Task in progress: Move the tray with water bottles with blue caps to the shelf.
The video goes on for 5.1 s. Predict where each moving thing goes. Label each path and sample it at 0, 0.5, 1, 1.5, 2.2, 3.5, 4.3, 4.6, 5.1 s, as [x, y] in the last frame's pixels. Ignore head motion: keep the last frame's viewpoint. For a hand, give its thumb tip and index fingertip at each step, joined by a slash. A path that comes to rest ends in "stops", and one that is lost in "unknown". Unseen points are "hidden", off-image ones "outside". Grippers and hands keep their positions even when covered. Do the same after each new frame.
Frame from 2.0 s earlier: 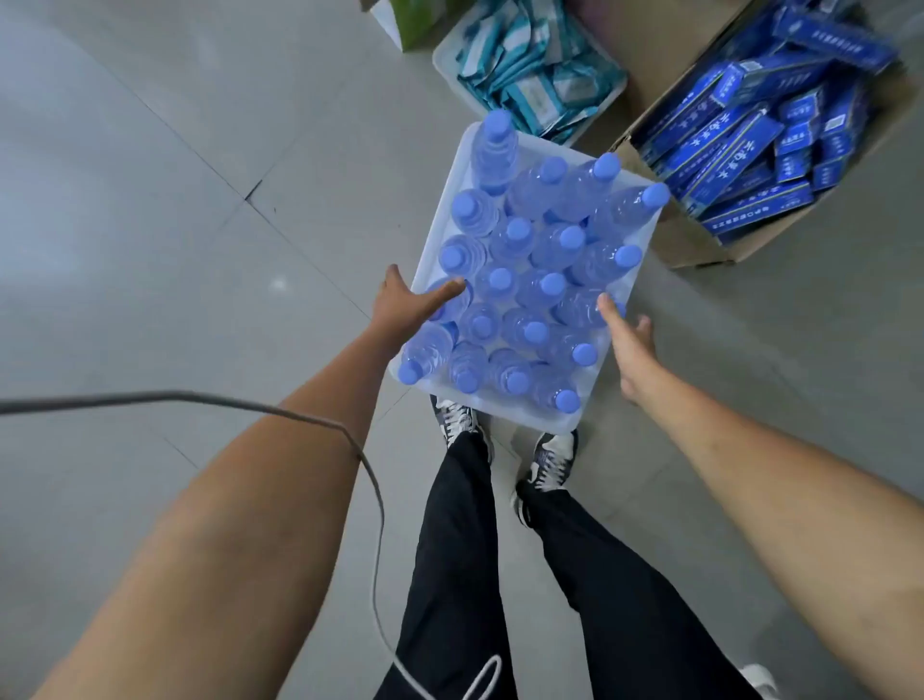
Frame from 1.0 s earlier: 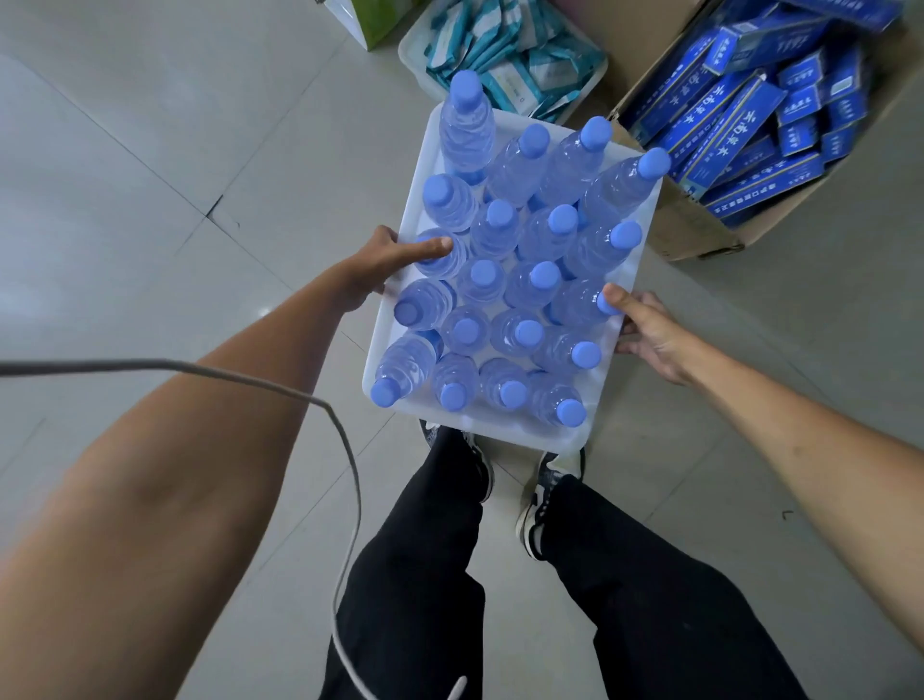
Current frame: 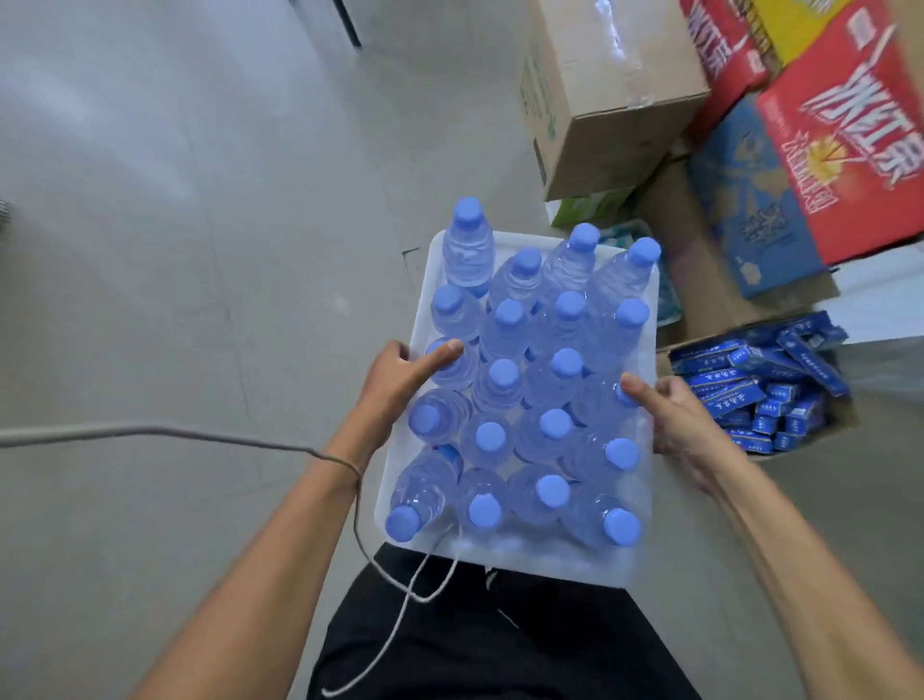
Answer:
white tray of blue-capped water bottles: [525, 401] [482, 414] [528, 637] outside outside outside outside outside outside
left hand: [456, 341]/[418, 359] [296, 362]/[272, 415] outside outside outside outside outside outside outside
right hand: [615, 376]/[636, 389] [594, 247]/[621, 295] [472, 400]/[503, 363] outside outside outside outside outside outside

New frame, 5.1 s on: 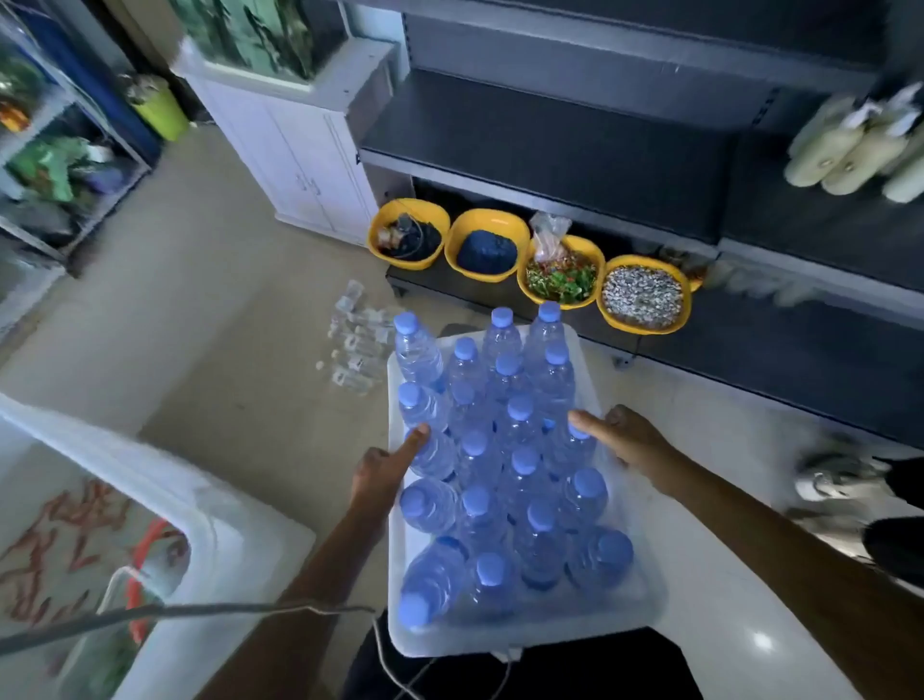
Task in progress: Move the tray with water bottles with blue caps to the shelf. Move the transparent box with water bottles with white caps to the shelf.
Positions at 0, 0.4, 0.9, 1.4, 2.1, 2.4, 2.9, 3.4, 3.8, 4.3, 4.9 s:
white tray of blue-capped water bottles: [505, 485] [460, 357] [455, 305] [449, 333] [448, 338] [448, 338] [448, 338] [448, 338] hidden hidden hidden
left hand: [427, 418]/[402, 463] [404, 294]/[392, 343] [421, 274]/[403, 303] [415, 318]/[399, 325] [417, 319]/[410, 318] [415, 324]/[403, 319] [470, 313]/[475, 295] [648, 458]/[656, 444] outside outside unknown
right hand: [564, 411]/[614, 434] [523, 325]/[545, 357] [502, 301]/[520, 327] [485, 342]/[500, 368] [481, 345]/[515, 355] [470, 351]/[507, 349] [515, 358]/[548, 353] [652, 583]/[685, 592] outside outside unknown

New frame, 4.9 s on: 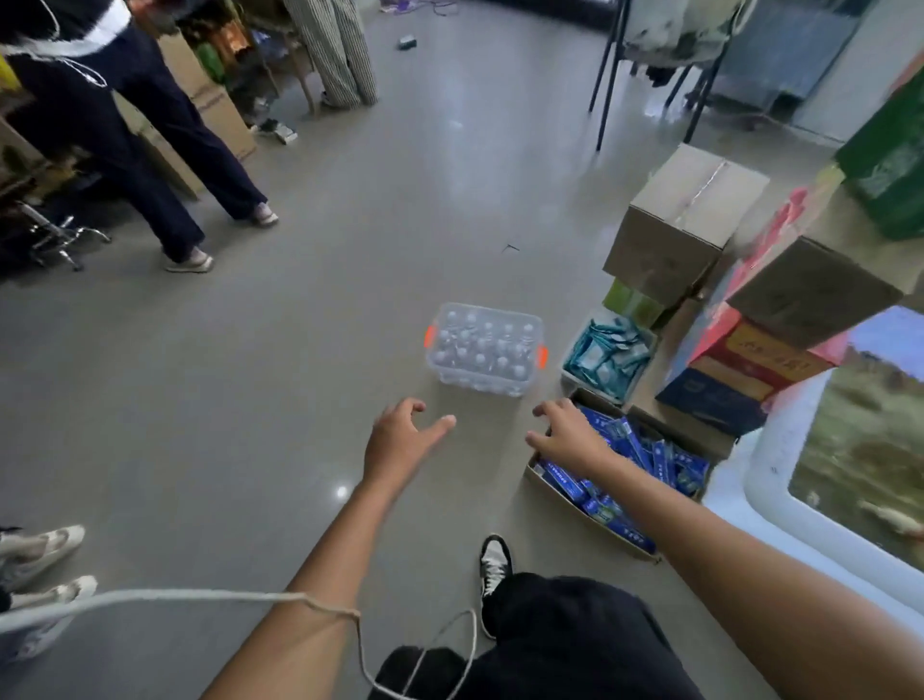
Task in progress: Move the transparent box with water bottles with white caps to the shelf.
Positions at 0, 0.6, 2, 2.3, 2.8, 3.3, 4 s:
transparent box with orange latches: [485, 349] [485, 349] [482, 345] [478, 347] [448, 335] [377, 272] [227, 265]
left hand: [449, 419]/[424, 413] [462, 285]/[447, 278] [479, 357]/[481, 376] [466, 356]/[464, 373] [421, 336]/[414, 354] [329, 271]/[314, 303] [122, 264]/[109, 322]
right hand: [529, 438]/[537, 417] [502, 334]/[520, 329] [485, 327]/[495, 315] [485, 330]/[497, 317] [458, 309]/[477, 302] [386, 237]/[413, 228] [207, 201]/[240, 168]

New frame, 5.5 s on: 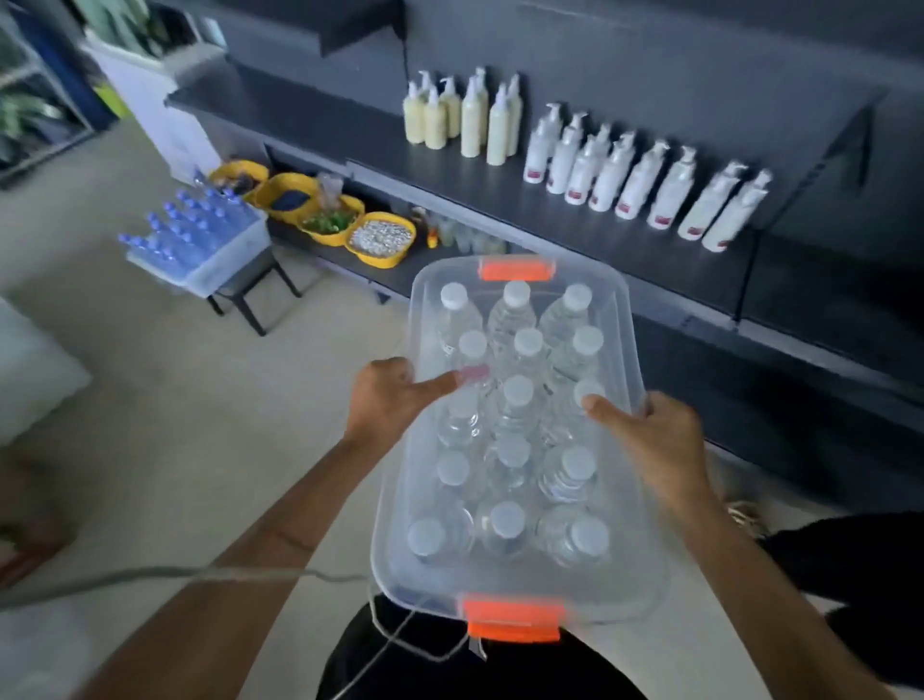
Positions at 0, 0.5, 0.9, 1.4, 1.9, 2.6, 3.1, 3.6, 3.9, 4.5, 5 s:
transparent box with orange latches: [517, 433] [304, 253] [205, 168] [135, 118] [116, 128] [134, 141] [135, 145] [131, 149] [133, 149] [142, 157] [141, 155]
left hand: [462, 366]/[384, 380] [249, 219]/[198, 258] [153, 148]/[114, 180] [87, 109]/[57, 133] [88, 135]/[62, 147] [110, 150]/[103, 170] [109, 147]/[111, 171] [111, 179]/[104, 175] [105, 158]/[98, 171] [115, 136]/[103, 136] [119, 141]/[110, 142]
right hand: [580, 390]/[632, 421] [348, 220]/[388, 221] [242, 149]/[272, 141] [157, 98]/[183, 92] [143, 118]/[164, 111] [173, 128]/[172, 120] [180, 135]/[183, 134] [176, 137]/[176, 135] [185, 142]/[184, 136] [185, 144]/[190, 142] [182, 156]/[196, 170]

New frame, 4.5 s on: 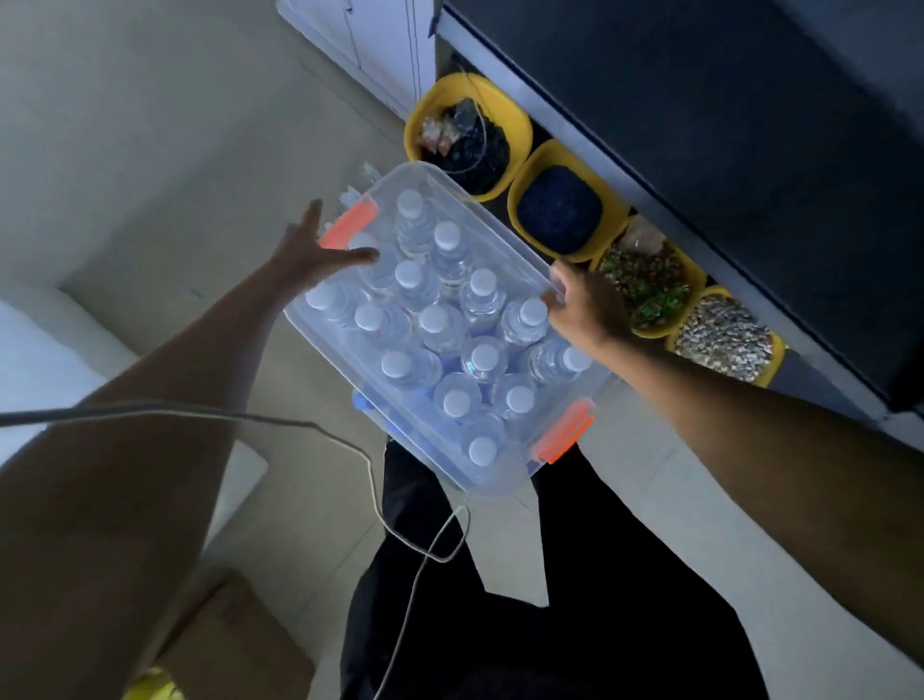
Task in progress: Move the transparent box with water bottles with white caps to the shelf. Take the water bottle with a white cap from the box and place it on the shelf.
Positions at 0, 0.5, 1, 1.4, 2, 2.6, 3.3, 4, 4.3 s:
transparent box with orange latches: [450, 329] [458, 338] [465, 355] [493, 377] [475, 370] stops
clear water bottle with white cap: [439, 329] [439, 329] [439, 329] [439, 329] [439, 329] [439, 329] [462, 374] [455, 380] [439, 379]
clear water bottle with white cap: [484, 361] [484, 361] [484, 361] [484, 361] [484, 361] [484, 361] [507, 394] [507, 403] [512, 405]
left hand: [379, 253]/[319, 202] [388, 267]/[343, 232] [392, 294]/[347, 268] [417, 311]/[387, 278] [403, 311]/[369, 272] [410, 312]/[376, 235] [473, 376]/[486, 347] [455, 376]/[450, 358] [435, 369]/[425, 349]
right hand: [543, 296]/[556, 293] [579, 394]/[593, 414] [580, 425]/[596, 399] [600, 457]/[614, 439] [572, 439]/[607, 434] [556, 424]/[600, 399] [503, 397]/[530, 372] [519, 414]/[537, 399] [521, 416]/[541, 399]

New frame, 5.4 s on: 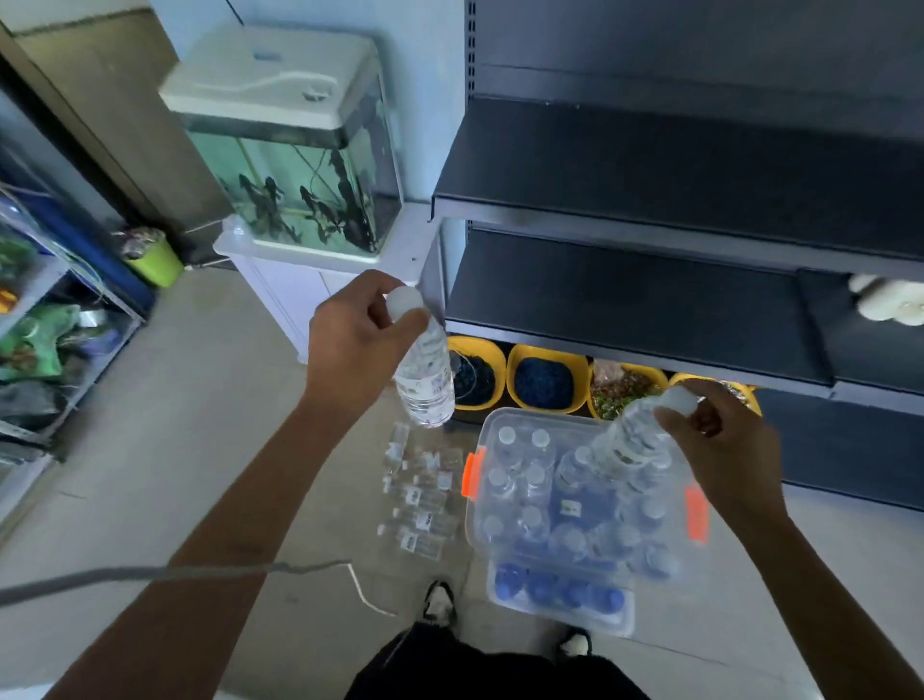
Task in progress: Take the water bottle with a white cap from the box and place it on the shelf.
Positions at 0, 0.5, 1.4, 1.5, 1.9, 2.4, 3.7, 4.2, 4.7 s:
clear water bottle with white cap: [420, 361] [506, 212] [502, 70] [502, 67] [506, 79] [498, 39] [494, 69] hidden hidden
clear water bottle with white cap: [635, 436] [703, 284] [578, 79] [575, 77] [571, 74] [543, 46] [524, 73] hidden hidden
left hand: [418, 317]/[408, 310] [504, 122]/[488, 122] [520, 17]/[501, 19] [528, 14]/[506, 15] [517, 146]/[501, 126] [506, 103]/[489, 97] [512, 185]/[492, 165] [494, 476]/[490, 456] [499, 479]/[513, 460]
right hand: [661, 412]/[673, 393] [716, 219]/[726, 198] [619, 37]/[607, 41] [613, 29]/[604, 25] [559, 131]/[589, 89] [528, 104]/[555, 77] [558, 241]/[572, 225] [503, 502]/[521, 494] [489, 522]/[501, 508]

